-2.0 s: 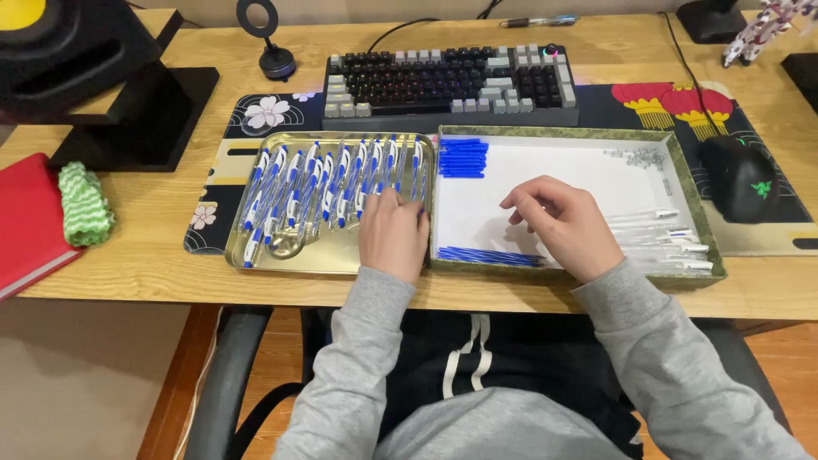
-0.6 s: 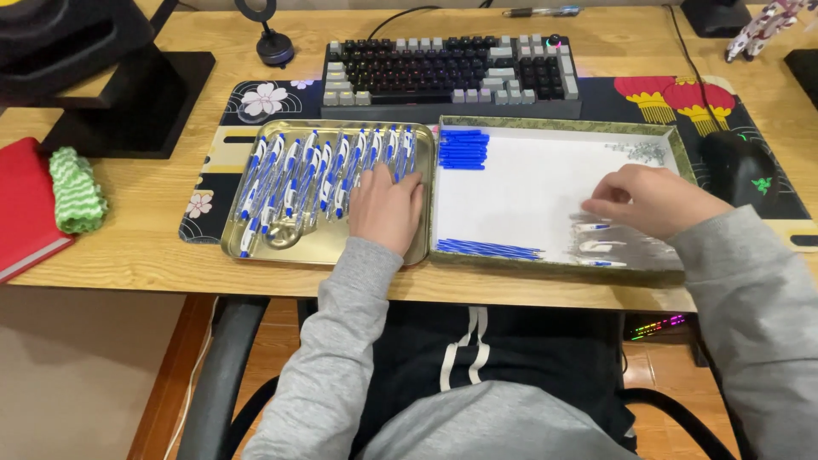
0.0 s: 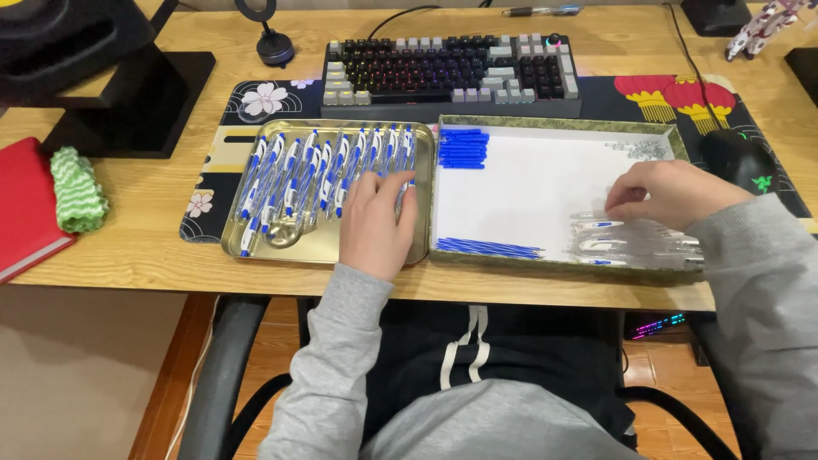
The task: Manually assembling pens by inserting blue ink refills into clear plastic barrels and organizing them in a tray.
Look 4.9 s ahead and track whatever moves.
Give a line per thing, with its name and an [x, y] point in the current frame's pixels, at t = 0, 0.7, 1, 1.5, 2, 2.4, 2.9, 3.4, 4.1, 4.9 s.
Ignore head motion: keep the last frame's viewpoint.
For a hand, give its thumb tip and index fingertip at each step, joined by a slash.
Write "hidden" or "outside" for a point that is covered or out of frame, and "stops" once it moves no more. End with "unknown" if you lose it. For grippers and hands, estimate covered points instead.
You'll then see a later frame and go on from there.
clear pen barrel with white clip: [613, 216] [582, 146] [559, 179] [509, 178] [505, 179] [510, 171] [477, 222] [493, 232] [508, 238] [493, 231]
small metal spring: hidden hidden hidden hidden hidden [632, 195] [611, 176] [528, 197] [526, 207] [514, 205]
left hand: [409, 191]/[412, 174] [482, 193]/[478, 162] [506, 216]/[507, 195] [480, 209]/[482, 193] [477, 208]/[480, 193] [478, 205]/[480, 187] [470, 196]/[467, 191] [505, 226]/[512, 199] [515, 239]/[521, 216] [505, 232]/[498, 215]
right hand: [612, 215]/[611, 215] [578, 147]/[590, 138] [550, 179]/[557, 176] [619, 174]/[641, 165] [650, 182]/[646, 174] [646, 199]/[637, 195] [618, 181]/[605, 176] [541, 193]/[541, 171] [538, 199]/[537, 187] [521, 206]/[520, 190]

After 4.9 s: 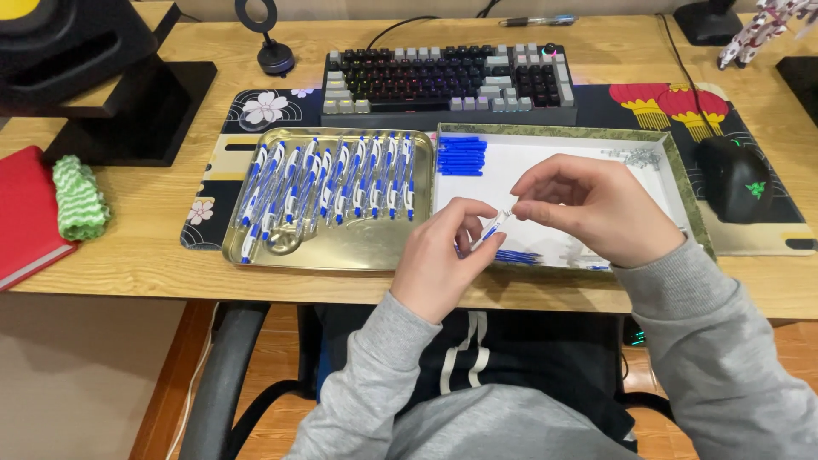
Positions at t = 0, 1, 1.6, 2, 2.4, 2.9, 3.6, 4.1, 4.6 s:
clear pen barrel with white clip: [483, 236] [472, 229] [443, 213] [439, 212] [440, 221] [445, 229] [439, 224] stops
thin blue ink refill: hidden [498, 255] [493, 201] [489, 211] [511, 216] [528, 171] hidden hidden hidden
left hand: [500, 237]/[493, 221] [491, 228]/[490, 209] [462, 211]/[466, 184] [453, 206]/[463, 182] [464, 208]/[470, 196] [472, 215]/[476, 217] [471, 210]/[458, 188] [468, 209]/[463, 197] [464, 208]/[464, 201]
right hand: [516, 212]/[514, 196] [489, 250]/[502, 247] [507, 210]/[486, 186] [502, 239]/[466, 166] [499, 195]/[496, 148] [567, 130]/[583, 128] [485, 207]/[477, 181] [471, 210]/[471, 179] [466, 220]/[448, 179]

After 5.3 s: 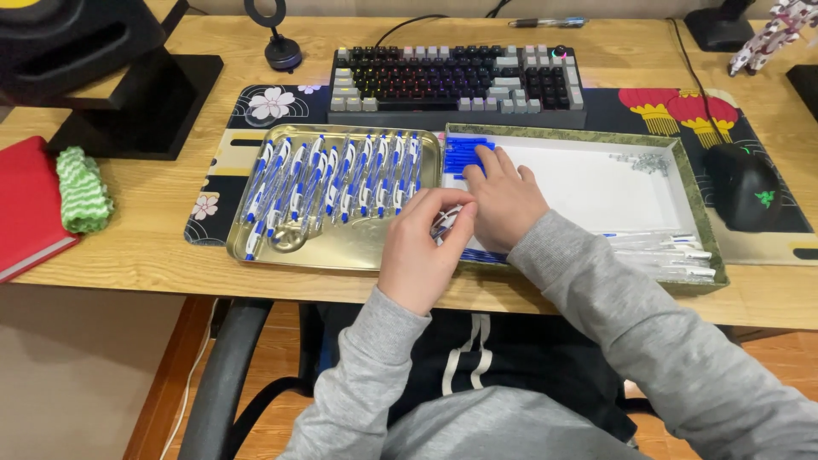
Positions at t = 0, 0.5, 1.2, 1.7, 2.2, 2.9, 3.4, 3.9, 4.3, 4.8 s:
clear pen barrel with white clip: [444, 224] [446, 226] [445, 222] [445, 225] [448, 225] [459, 229] [462, 235] [475, 223] [478, 224] [404, 172]
blue plastic pen plunger: [470, 171] [472, 176] [480, 188] [512, 193] [491, 193] [493, 205] [500, 212] [483, 202] [441, 159] [398, 114]
left hand: [470, 207]/[472, 201] [474, 210]/[476, 203] [469, 209]/[468, 199] [479, 209]/[477, 198] [476, 207]/[475, 199] [493, 215]/[491, 204] [502, 221]/[497, 207] [482, 209]/[493, 199] [496, 204]/[502, 203] [406, 138]/[408, 121]
right hand: [474, 209]/[469, 173] [477, 218]/[471, 196] [486, 190]/[471, 180] [490, 201]/[482, 200] [502, 181]/[492, 178] [503, 201]/[510, 187] [506, 212]/[503, 214] [539, 206]/[520, 205] [540, 207]/[523, 205] [535, 209]/[516, 207]

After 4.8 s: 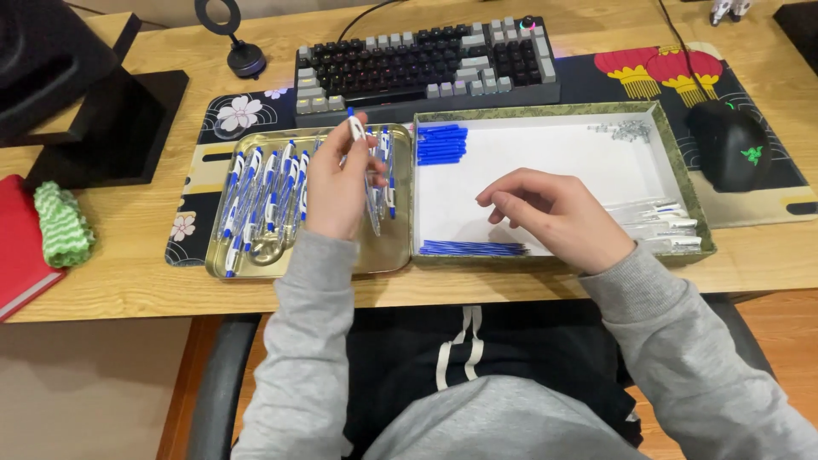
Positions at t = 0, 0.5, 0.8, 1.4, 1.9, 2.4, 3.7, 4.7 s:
clear pen barrel with white clip: [366, 172] [385, 155] [397, 152] [400, 150] hidden hidden [362, 178] [362, 178]
blue plastic pen plunger: [351, 114] [398, 138] [403, 142] hidden hidden hidden hidden hidden
clear pen barrel with white clip: hidden hidden hidden hidden [607, 222] [607, 214] [410, 212] [408, 231]
left hand: [362, 138]/[364, 119] [382, 163]/[386, 149] [387, 170]/[394, 158] [403, 160]/[403, 158] [408, 163]/[413, 142] [405, 181]/[415, 162] [361, 185]/[378, 173] [373, 189]/[393, 181]
right hand: [499, 198]/[479, 198] [498, 197]/[477, 198] [500, 199]/[475, 198] [519, 189]/[493, 184] [577, 214]/[578, 213] [587, 218]/[582, 213] [543, 163]/[575, 141] [568, 167]/[616, 136]

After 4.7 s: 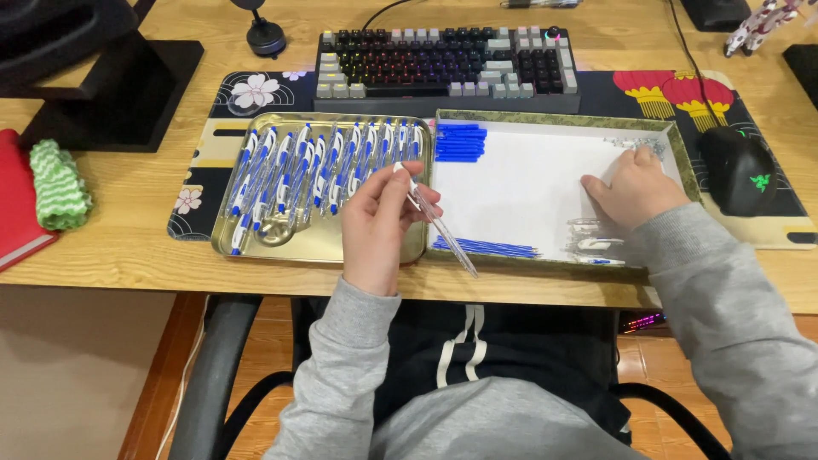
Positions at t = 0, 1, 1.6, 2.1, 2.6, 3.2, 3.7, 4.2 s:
clear pen barrel with white clip: [436, 220] [436, 220] [411, 235] [408, 237] [412, 239] [471, 249] [450, 250] [452, 254]
small metal spring: hidden hidden hidden hidden [630, 144] [502, 198] [496, 196] [497, 186]
left hand: [404, 174]/[423, 169] [405, 174]/[424, 169] [413, 177]/[437, 184] [414, 177]/[436, 184] [415, 179]/[438, 187] [512, 213]/[514, 206] [490, 206]/[491, 206] [486, 199]/[491, 204]
right hand: [585, 176]/[633, 151] [608, 170]/[642, 208] [630, 172]/[633, 186] [627, 176]/[629, 165] [645, 146]/[630, 149] [512, 200]/[507, 192] [506, 204]/[492, 188] [546, 158]/[540, 155]

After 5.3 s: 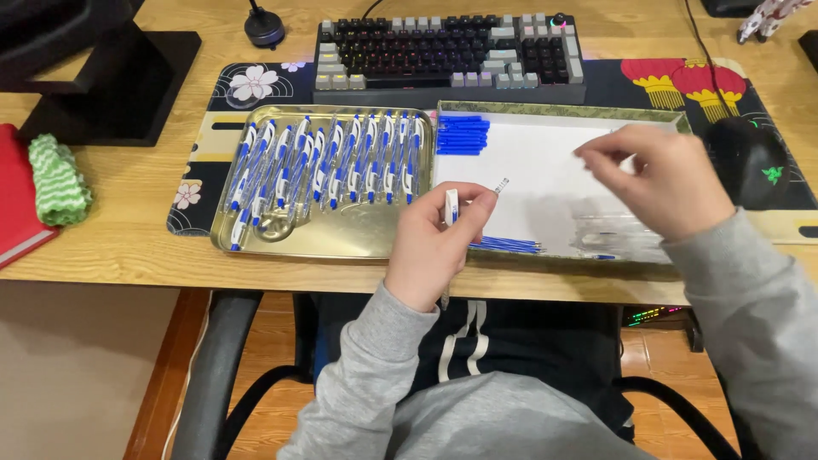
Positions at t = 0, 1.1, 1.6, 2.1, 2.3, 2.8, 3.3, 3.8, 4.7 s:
clear pen barrel with white clip: [449, 248] [470, 230] [466, 217] [466, 217] [455, 211] [452, 210] [452, 212] [445, 206] [427, 198]
thin blue ink refill: hidden hidden hidden hidden hidden hidden [499, 241] [509, 225] [503, 182]
left hand: [489, 198]/[492, 202] [507, 213]/[520, 186] [503, 213]/[495, 183] [496, 216]/[490, 188] [486, 205]/[479, 176] [481, 201]/[477, 177] [481, 201]/[477, 178] [481, 196]/[480, 185] [454, 186]/[455, 182]
right hand: [584, 156]/[578, 157] [517, 201]/[512, 195] [499, 189]/[498, 182] [490, 205]/[487, 193] [500, 183]/[495, 174] [491, 213]/[493, 216] [484, 238]/[488, 236] [491, 227]/[493, 227] [509, 183]/[505, 186]

